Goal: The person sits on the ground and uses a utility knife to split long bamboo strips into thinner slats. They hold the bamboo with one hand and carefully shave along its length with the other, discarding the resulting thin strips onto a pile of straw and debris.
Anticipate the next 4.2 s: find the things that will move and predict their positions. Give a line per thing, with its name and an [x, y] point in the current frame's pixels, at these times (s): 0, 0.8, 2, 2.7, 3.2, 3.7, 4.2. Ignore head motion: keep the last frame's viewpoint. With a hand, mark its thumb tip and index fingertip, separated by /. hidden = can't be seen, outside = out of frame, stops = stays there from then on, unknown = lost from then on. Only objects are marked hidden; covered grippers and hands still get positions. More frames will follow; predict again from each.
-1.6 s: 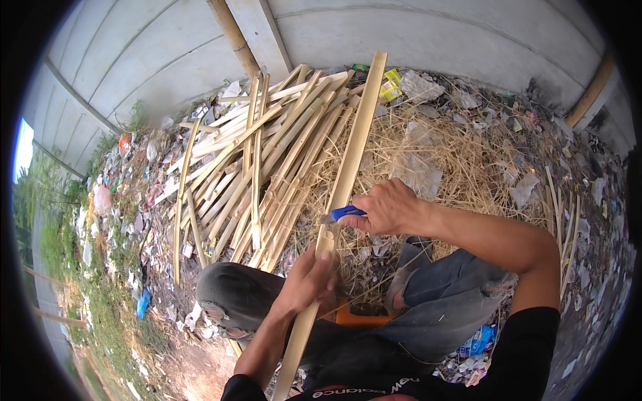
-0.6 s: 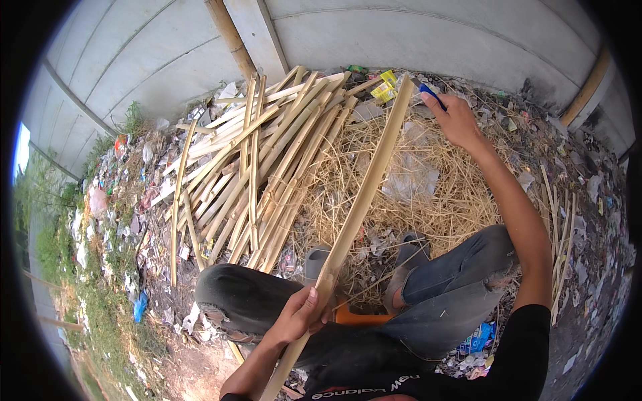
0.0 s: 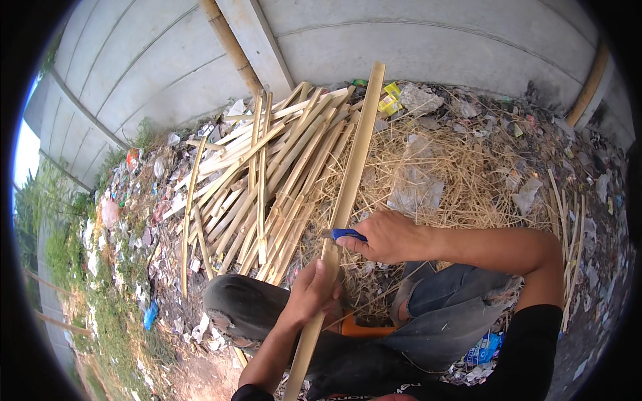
long bamboo strip: [338, 223] [366, 271] [361, 242] [348, 234] [358, 244] [382, 266] [343, 237]
blue utility knife: [349, 235] [485, 111] [412, 117] [387, 155] [414, 122] [501, 86] [404, 138]
left hand: [322, 259]/[336, 272] [329, 326]/[338, 317] [343, 279]/[349, 261] [340, 266]/[348, 256] [340, 299]/[336, 276] [336, 345]/[334, 323] [337, 294]/[329, 270]
right hand: [345, 239]/[371, 238] [483, 107]/[491, 134] [403, 121]/[425, 146] [375, 157]/[402, 172] [406, 121]/[426, 141] [495, 87]/[500, 106] [400, 137]/[406, 144]

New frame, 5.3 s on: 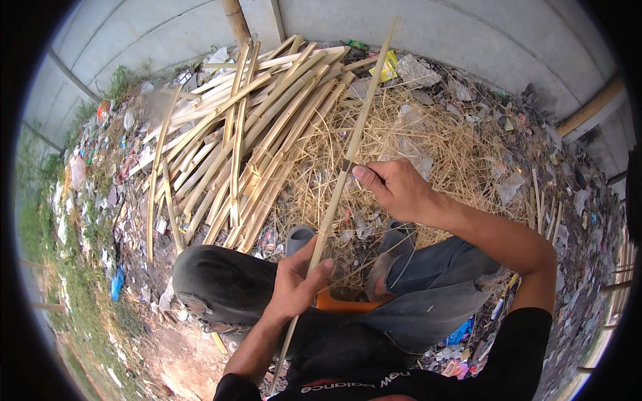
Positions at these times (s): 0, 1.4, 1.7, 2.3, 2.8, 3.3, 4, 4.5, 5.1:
long bamboo strip: [330, 214] [324, 135] [330, 141] [350, 151] [354, 152] [344, 149] [350, 135] [338, 140] [302, 149]
blue utility knife: [363, 171] [360, 102] [372, 103] [371, 124] [399, 109] [412, 97] [386, 102] [377, 111] [343, 148]
left hand: [332, 264]/[328, 237] [331, 161]/[334, 153] [338, 159]/[342, 154] [361, 159]/[355, 153] [369, 156]/[366, 139] [346, 159]/[364, 145] [346, 153]/[368, 141] [335, 160]/[353, 147] [318, 140]/[329, 134]
right hand: [359, 169]/[375, 180] [333, 111]/[369, 123] [337, 131]/[387, 129] [347, 133]/[382, 134] [379, 123]/[400, 128] [401, 100]/[408, 110] [384, 99]/[398, 127] [360, 108]/[377, 132] [322, 169]/[354, 156]

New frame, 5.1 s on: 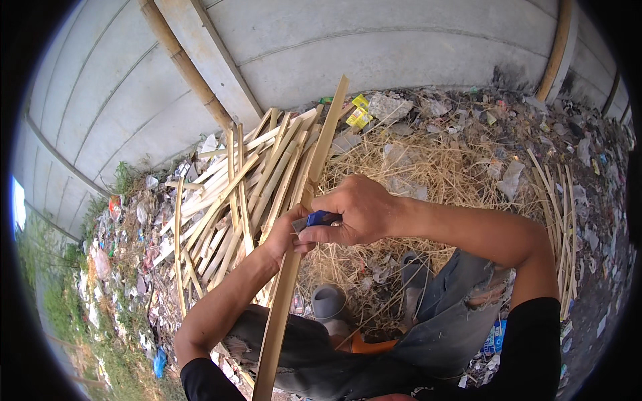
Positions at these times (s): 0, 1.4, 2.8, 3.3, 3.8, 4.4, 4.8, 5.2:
long bamboo strip: [299, 221] [319, 208] [324, 178] [337, 209] [361, 222] [367, 221] [345, 207] [367, 249]
blue utility knife: [322, 219] [373, 140] [339, 189] [387, 128] [506, 106] [413, 132] [357, 219] [459, 123]
left hand: [309, 210]/[320, 201] [317, 220]/[340, 205] [332, 192]/[333, 195] [336, 233]/[339, 229] [326, 285]/[334, 277] [351, 252]/[359, 260] [345, 227]/[344, 237] [348, 280]/[345, 287]
right hand: [307, 242]/[336, 221] [345, 156]/[366, 158] [333, 195]/[346, 193] [383, 131]/[395, 145] [499, 103]/[493, 119] [393, 136]/[399, 159] [354, 225]/[377, 230] [454, 114]/[461, 140]

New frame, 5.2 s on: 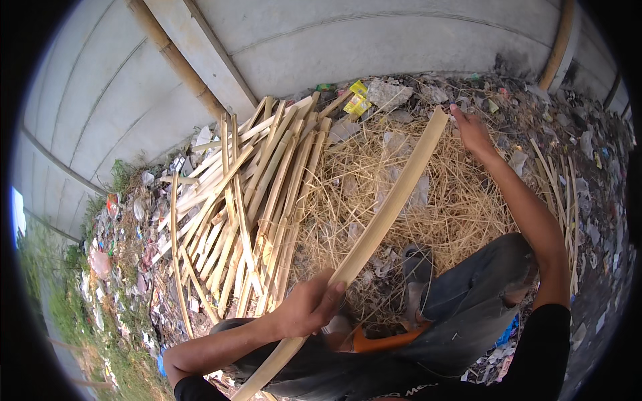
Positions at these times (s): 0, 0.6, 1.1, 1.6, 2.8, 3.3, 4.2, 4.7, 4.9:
long bamboo strip: [361, 251] [338, 222] [324, 227] [325, 223] [387, 239] [348, 223] [315, 213] [305, 212] [303, 215]
blue utility knife: [456, 112] [377, 175] [359, 197] [354, 216] [462, 90] [419, 119] [355, 170] [338, 181] [331, 200]
left hand: [342, 284]/[340, 290] [341, 245]/[348, 227] [323, 261]/[321, 225] [319, 268]/[315, 230] [355, 325]/[361, 288] [335, 296]/[338, 259] [321, 260]/[323, 222] [314, 249]/[316, 214] [313, 249]/[315, 217]
right hand: [451, 103]/[459, 130] [370, 184]/[391, 193] [353, 208]/[380, 210] [353, 212]/[375, 212] [450, 83]/[441, 98] [408, 122]/[421, 134] [345, 170]/[362, 181] [323, 187]/[349, 195] [314, 214]/[342, 217]

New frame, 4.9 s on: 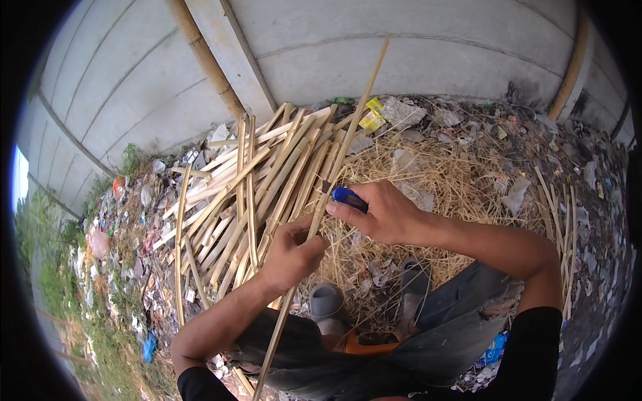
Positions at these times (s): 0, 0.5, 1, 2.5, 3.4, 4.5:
long bamboo strip: [320, 211] [322, 214] [328, 217] [331, 221] [331, 211] [336, 223]
blue utility knife: [349, 198] [350, 192] [355, 197] [365, 218] [343, 218] [344, 212]
left hand: [327, 242]/[331, 215] [330, 241]/[337, 227] [334, 242]/[342, 221] [336, 246]/[343, 225] [340, 238]/[335, 222] [346, 243]/[347, 235]
right hand: [334, 208]/[356, 216] [331, 203]/[369, 212] [335, 207]/[367, 213] [340, 201]/[371, 229] [342, 223]/[346, 210] [344, 220]/[352, 200]

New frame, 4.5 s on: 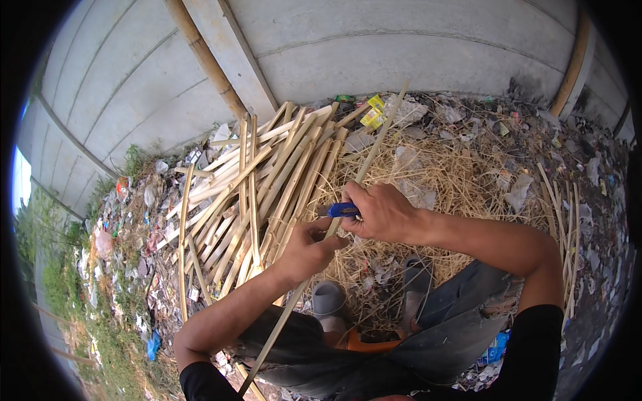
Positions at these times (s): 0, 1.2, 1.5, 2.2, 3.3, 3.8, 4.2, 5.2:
long bamboo strip: [336, 222] [335, 216] [325, 214] [320, 207] [323, 206] [320, 209] [317, 202] [327, 205]
left hand: [346, 241]/[347, 234] [342, 238]/[340, 213] [334, 233]/[326, 201] [327, 222]/[324, 193] [333, 214]/[329, 201] [337, 220]/[321, 198] [336, 215]/[327, 196] [334, 212]/[339, 233]
right hand: [345, 219]/[352, 199] [346, 215]/[351, 201] [347, 222]/[355, 209] [343, 228]/[355, 227] [337, 228]/[352, 236] [334, 228]/[359, 237] [332, 230]/[349, 235] [336, 230]/[347, 228]

